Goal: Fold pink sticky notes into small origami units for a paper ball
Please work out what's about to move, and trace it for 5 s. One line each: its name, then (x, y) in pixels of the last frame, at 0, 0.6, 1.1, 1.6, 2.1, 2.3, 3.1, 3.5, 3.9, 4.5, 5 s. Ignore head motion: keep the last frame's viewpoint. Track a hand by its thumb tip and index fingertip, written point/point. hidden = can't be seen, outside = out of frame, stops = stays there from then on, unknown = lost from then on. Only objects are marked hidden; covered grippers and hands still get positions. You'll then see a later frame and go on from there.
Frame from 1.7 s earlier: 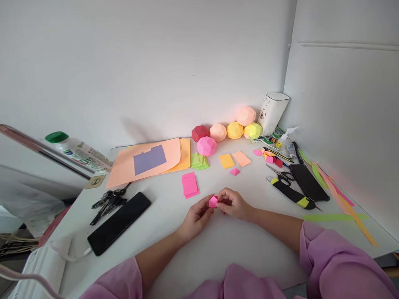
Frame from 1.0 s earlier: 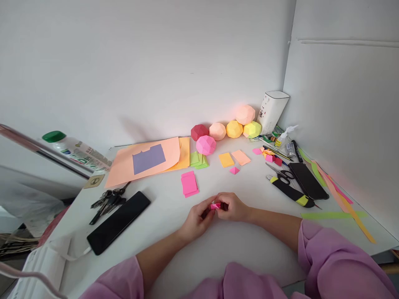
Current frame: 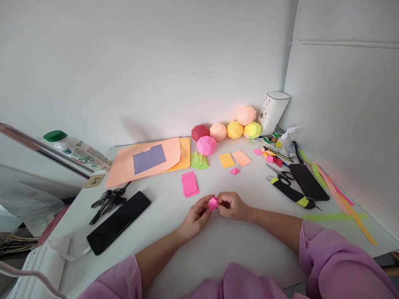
left hand: (213, 209)/(215, 197) (214, 210)/(215, 198) (213, 204)/(213, 208) (213, 206)/(210, 212) (211, 201)/(210, 212) (211, 202)/(211, 212) (213, 205)/(210, 214) (213, 206)/(211, 214) (214, 210)/(208, 218) (215, 209)/(210, 216) (212, 208)/(212, 210)
right hand: (220, 208)/(223, 209) (216, 205)/(223, 209) (216, 207)/(221, 215) (219, 207)/(215, 208) (216, 210)/(213, 212) (216, 209)/(214, 211) (217, 204)/(219, 203) (217, 208)/(220, 208) (220, 211)/(222, 211) (218, 210)/(220, 211) (218, 206)/(221, 207)

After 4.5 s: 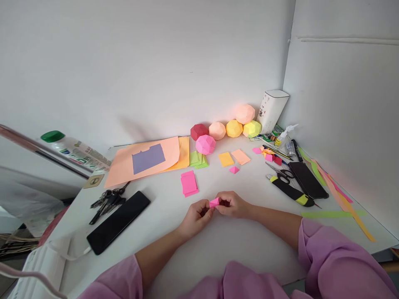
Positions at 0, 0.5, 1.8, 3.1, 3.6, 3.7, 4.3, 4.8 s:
folded pink origami unit: (214, 203) (216, 200) (212, 200) (233, 174) stops
left hand: (215, 207)/(210, 215) (212, 207)/(211, 209) (206, 198)/(207, 211) (215, 209)/(213, 218) (216, 212)/(215, 221) (216, 212)/(215, 222) (194, 190)/(192, 178) (193, 189)/(194, 182)
right hand: (217, 209)/(220, 209) (218, 205)/(220, 206) (219, 199)/(220, 206) (237, 174)/(234, 175) (239, 172)/(236, 171) (239, 172)/(237, 170) (239, 173)/(237, 173) (238, 175)/(235, 175)

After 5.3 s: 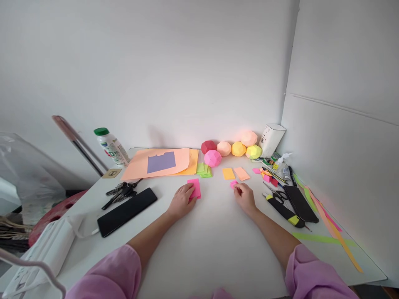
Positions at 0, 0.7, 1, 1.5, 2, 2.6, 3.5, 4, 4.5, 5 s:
pink sticky note: (195, 188) (194, 188) (194, 186) (194, 186) (194, 188) (209, 209) stops
left hand: (194, 196)/(196, 189) (195, 196)/(196, 190) (194, 193)/(197, 191) (192, 192)/(196, 190) (196, 197)/(201, 194) (212, 206)/(213, 213) (212, 210)/(213, 215) stops
right hand: (236, 189)/(233, 190) (236, 189)/(233, 191) (236, 189)/(233, 191) (236, 190)/(233, 192) (231, 192)/(228, 189) (217, 210)/(216, 220) (214, 211)/(215, 213) stops

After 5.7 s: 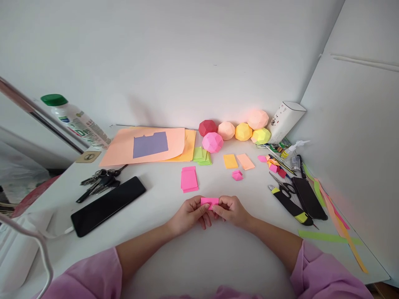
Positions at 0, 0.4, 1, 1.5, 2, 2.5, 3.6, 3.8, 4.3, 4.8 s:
left hand: (212, 203)/(211, 209) (213, 205)/(211, 211) (215, 210)/(211, 215) (212, 203)/(207, 208) (214, 209)/(210, 213) (205, 193)/(208, 204) (210, 203)/(210, 204) (210, 207)/(211, 203) (212, 201)/(210, 207) (212, 201)/(209, 206)
right hand: (213, 207)/(218, 213) (215, 207)/(220, 214) (215, 213)/(218, 215) (220, 205)/(221, 206) (217, 210)/(215, 210) (215, 208)/(216, 210) (215, 206)/(216, 210) (216, 206)/(215, 210) (219, 206)/(214, 195) (215, 210)/(212, 211)

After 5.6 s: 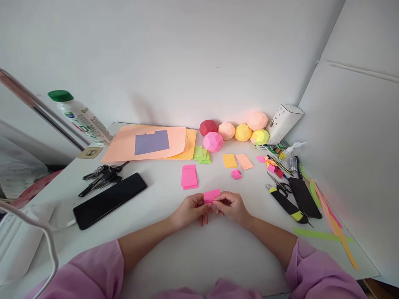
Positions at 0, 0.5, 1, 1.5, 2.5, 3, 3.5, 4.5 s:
left hand: (214, 204)/(212, 206) (213, 203)/(212, 206) (212, 201)/(212, 203) (213, 201)/(212, 204) (213, 204)/(210, 210) (214, 209)/(210, 213) (214, 207)/(209, 210) (209, 198)/(197, 196)
right hand: (214, 202)/(215, 206) (216, 201)/(217, 195) (214, 200)/(215, 205) (214, 200)/(217, 206) (214, 203)/(215, 207) (217, 209)/(218, 209) unknown

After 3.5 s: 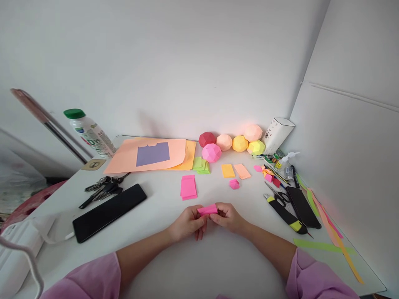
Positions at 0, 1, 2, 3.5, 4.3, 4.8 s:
pink sticky note: (208, 210) (208, 201) (213, 218) stops
left hand: (212, 217)/(207, 220) (207, 208)/(195, 206) (211, 216)/(202, 214) (210, 221)/(214, 218) (210, 222)/(213, 224) (211, 220)/(216, 215)

